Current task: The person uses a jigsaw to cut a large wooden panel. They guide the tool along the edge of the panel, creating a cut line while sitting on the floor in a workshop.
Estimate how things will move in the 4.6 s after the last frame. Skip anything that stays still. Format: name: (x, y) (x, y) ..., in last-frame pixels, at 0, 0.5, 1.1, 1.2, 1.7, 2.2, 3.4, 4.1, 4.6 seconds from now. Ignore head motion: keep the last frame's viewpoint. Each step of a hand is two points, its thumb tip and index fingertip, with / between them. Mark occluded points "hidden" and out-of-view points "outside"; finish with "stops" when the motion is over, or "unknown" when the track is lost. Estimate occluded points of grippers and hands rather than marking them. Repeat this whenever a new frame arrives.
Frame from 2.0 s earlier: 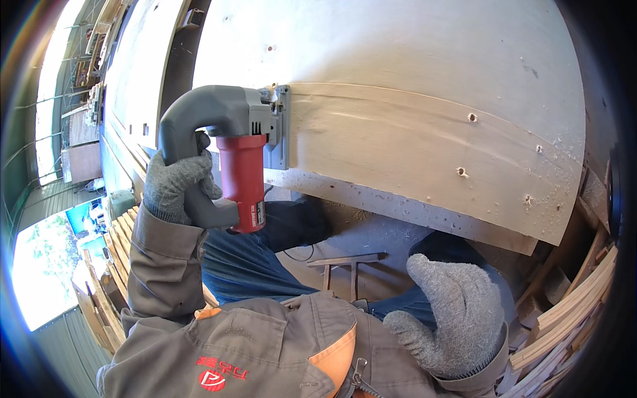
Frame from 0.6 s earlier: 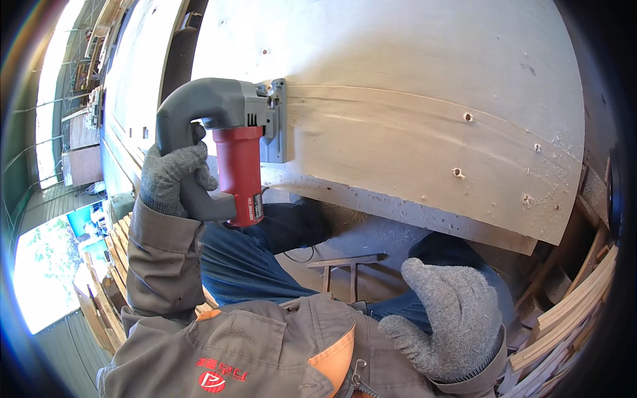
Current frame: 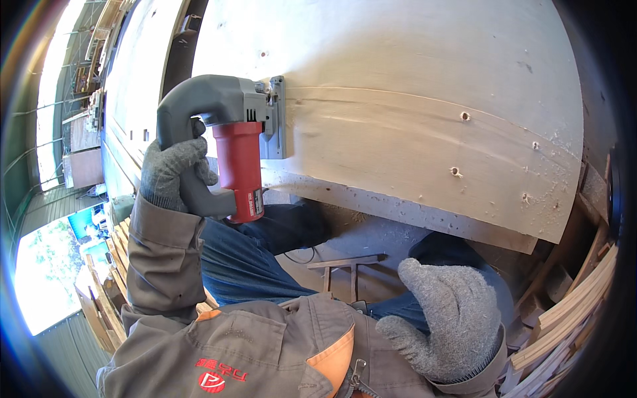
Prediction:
red and grey jigsaw: (227, 133) (226, 131) (227, 133) (226, 133) (227, 139) (229, 136) (193, 160) (254, 252) (281, 229)
left hand: (200, 144)/(201, 128) (199, 141)/(202, 130) (191, 128)/(206, 124) (191, 128)/(205, 124) (199, 119)/(207, 125) (209, 106)/(215, 121) (172, 154)/(170, 145) (256, 275)/(239, 237) (284, 264)/(265, 216)
right hand: (380, 333)/(410, 270) (383, 333)/(409, 271) (381, 338)/(410, 279) (381, 340)/(410, 283) (387, 332)/(420, 286) (403, 296)/(430, 255) (409, 249)/(433, 212) (412, 242)/(432, 208) (409, 237)/(430, 202)

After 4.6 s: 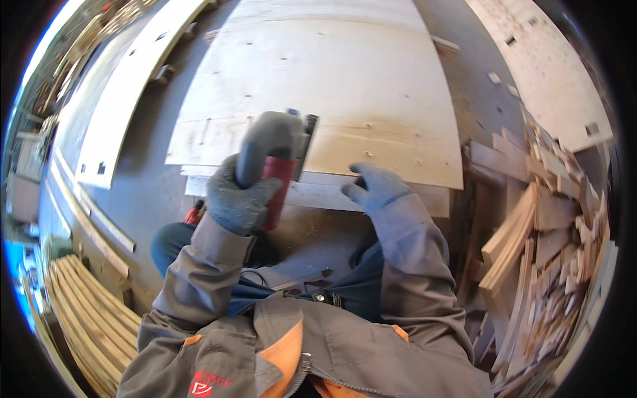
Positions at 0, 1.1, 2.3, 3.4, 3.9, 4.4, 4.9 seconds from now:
red and grey jigsaw: (275, 161) (303, 147) (307, 150) (318, 155) (301, 147) (282, 117) (280, 108)
left hand: (276, 182)/(261, 160) (318, 188)/(300, 158) (311, 205)/(309, 175) (313, 177)/(313, 169) (304, 168)/(306, 156) (290, 151)/(290, 124) (289, 146)/(289, 120)
right hand: (348, 187)/(357, 168) (320, 189)/(329, 165) (321, 188)/(329, 168) (321, 183)/(326, 160) (316, 171)/(317, 148) (299, 125)/(296, 107) (296, 112)/(295, 98)

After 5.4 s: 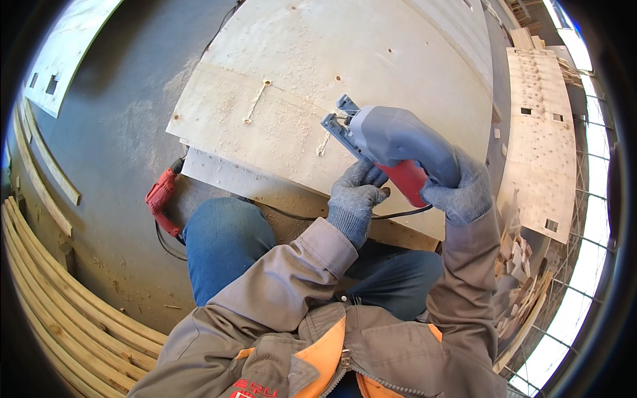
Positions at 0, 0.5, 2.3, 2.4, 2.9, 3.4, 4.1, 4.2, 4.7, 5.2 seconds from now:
red and grey jigsaw: (390, 146) (381, 132) (381, 124) (387, 122) (378, 124) stops
black power cord: (294, 216) (294, 216) (294, 216) (294, 216) (294, 216) (294, 216) (294, 216) (294, 216) (288, 202) (253, 199)
left hand: (383, 198)/(377, 156) (377, 183)/(376, 143) (382, 158)/(377, 152) (381, 149)/(379, 148) (404, 155)/(402, 150) (407, 150)/(402, 143) (211, 180)/(214, 176) (212, 189)/(217, 185) (219, 176)/(222, 173) (151, 164)/(155, 164)
right hand: (429, 188)/(429, 160) (420, 160)/(413, 133) (426, 146)/(404, 120) (424, 147)/(405, 122) (406, 134)/(397, 116) (412, 131)/(401, 112) (411, 125)/(398, 107) (409, 125)/(397, 108) (406, 122)/(394, 106) (402, 123)/(393, 107)

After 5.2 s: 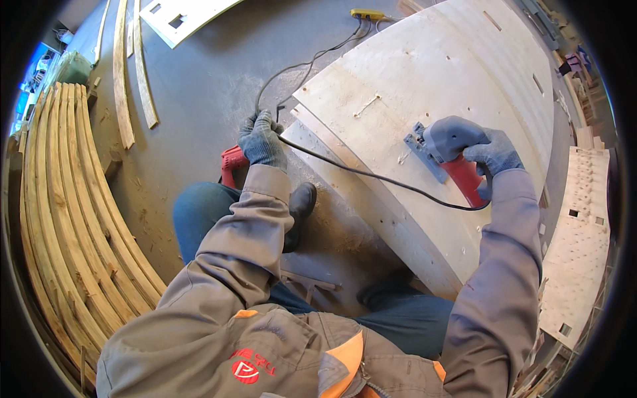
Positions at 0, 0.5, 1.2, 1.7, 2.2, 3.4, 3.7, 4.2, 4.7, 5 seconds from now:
red and grey jigsaw: (452, 151) (453, 153) (453, 152) (453, 149) (453, 150) (452, 148) (451, 146) (449, 143) (447, 140) (445, 137)
black power cord: (343, 167) (357, 155) (351, 188) (336, 166) (343, 191) stops
left hand: (264, 113)/(267, 115) (267, 77)/(273, 75) (356, 140)/(348, 149) (391, 196)/(385, 189) (433, 185)/(425, 179) (432, 179)/(431, 161) (432, 177)/(430, 160) (431, 175)/(429, 158) (430, 173)/(426, 158) (430, 171)/(425, 154)

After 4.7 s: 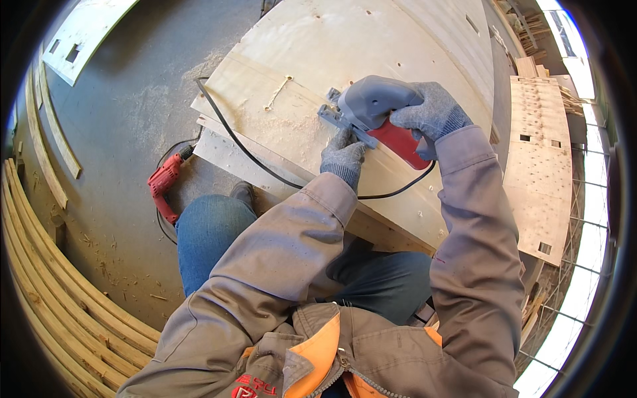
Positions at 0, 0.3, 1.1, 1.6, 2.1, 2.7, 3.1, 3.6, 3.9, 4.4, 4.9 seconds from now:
red and grey jigsaw: (377, 111) (374, 109) (368, 103) (365, 101) (359, 97) (353, 92) (350, 90) (343, 85) (339, 82) (330, 78) (328, 78)
left hand: (364, 146)/(357, 129) (363, 144)/(354, 125) (362, 142)/(354, 126) (360, 139)/(351, 123) (357, 135)/(348, 122) (355, 129)/(347, 118) (350, 131)/(340, 115) (348, 124)/(337, 113) (344, 123)/(338, 110) (343, 121)/(337, 111) (339, 122)/(336, 112)
right hand: (396, 119)/(391, 108) (394, 117)/(390, 106) (388, 111)/(385, 100) (384, 107)/(381, 95) (380, 103)/(377, 91) (375, 97)/(372, 86) (371, 95)/(370, 84) (363, 88)/(363, 78) (358, 83)/(359, 75) (349, 77)/(350, 69) (346, 76)/(345, 69)

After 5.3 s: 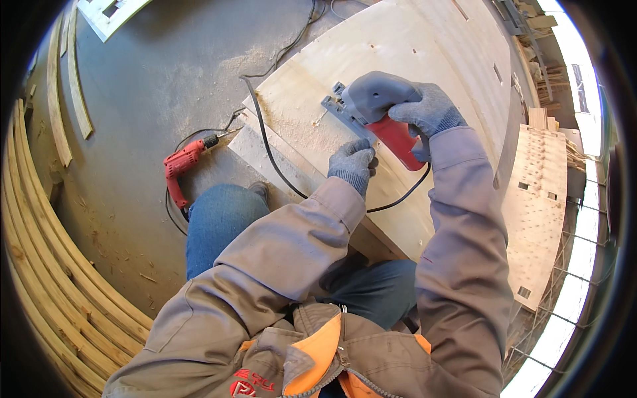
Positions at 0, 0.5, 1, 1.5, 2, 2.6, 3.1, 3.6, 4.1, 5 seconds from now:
red and grey jigsaw: (379, 109) (378, 102) (370, 105) (371, 110) (371, 110) (371, 108) (377, 112) (385, 109) (426, 157) (407, 198)
left hand: (372, 151)/(369, 143) (396, 144)/(398, 137) (396, 183)/(398, 166) (406, 262)/(430, 257) (409, 267)/(419, 262) (412, 274)/(410, 270) (380, 232)/(370, 226) (374, 217)/(375, 209) (367, 239)/(367, 227) (362, 253)/(360, 242)
right hand: (393, 112)/(390, 101) (390, 110)/(387, 100) (375, 105)/(378, 96) (373, 108)/(379, 106) (369, 105)/(374, 105) (370, 105)/(376, 106) (382, 103)/(390, 105) (401, 111)/(398, 97) (461, 176)/(456, 158) (432, 216)/(430, 200)

